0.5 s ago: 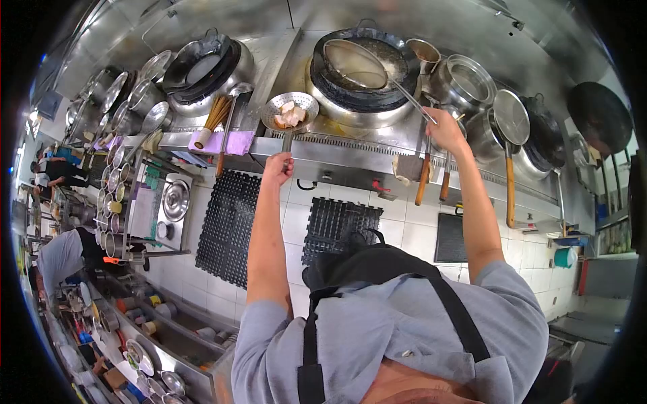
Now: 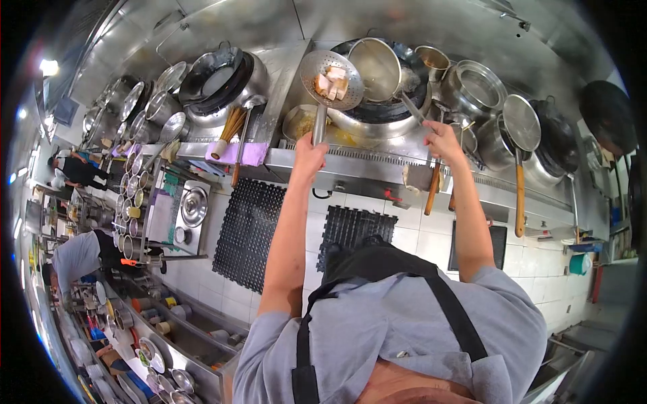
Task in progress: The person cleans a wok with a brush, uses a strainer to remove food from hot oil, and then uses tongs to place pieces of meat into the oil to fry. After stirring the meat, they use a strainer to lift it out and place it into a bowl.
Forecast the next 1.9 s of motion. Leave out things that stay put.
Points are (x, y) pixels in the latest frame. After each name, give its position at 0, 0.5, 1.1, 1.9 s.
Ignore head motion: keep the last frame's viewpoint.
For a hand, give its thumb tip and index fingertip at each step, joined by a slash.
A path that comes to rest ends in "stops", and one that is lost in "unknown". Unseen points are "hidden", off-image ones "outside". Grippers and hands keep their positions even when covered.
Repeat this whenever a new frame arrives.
perforated steel skimmer: (330, 85) (340, 67) (289, 113) (268, 131)
wire mesh strainer with metal handle: (377, 73) (377, 75) (369, 89) (317, 94)
pieces of meat: (332, 84) (355, 85) hidden hidden
left hand: (327, 146)/(325, 142) (339, 127)/(326, 113) (292, 162)/(291, 162) (247, 265)/(248, 262)
right hand: (429, 138)/(424, 124) (424, 134)/(419, 121) (429, 143)/(424, 130) (279, 220)/(280, 215)

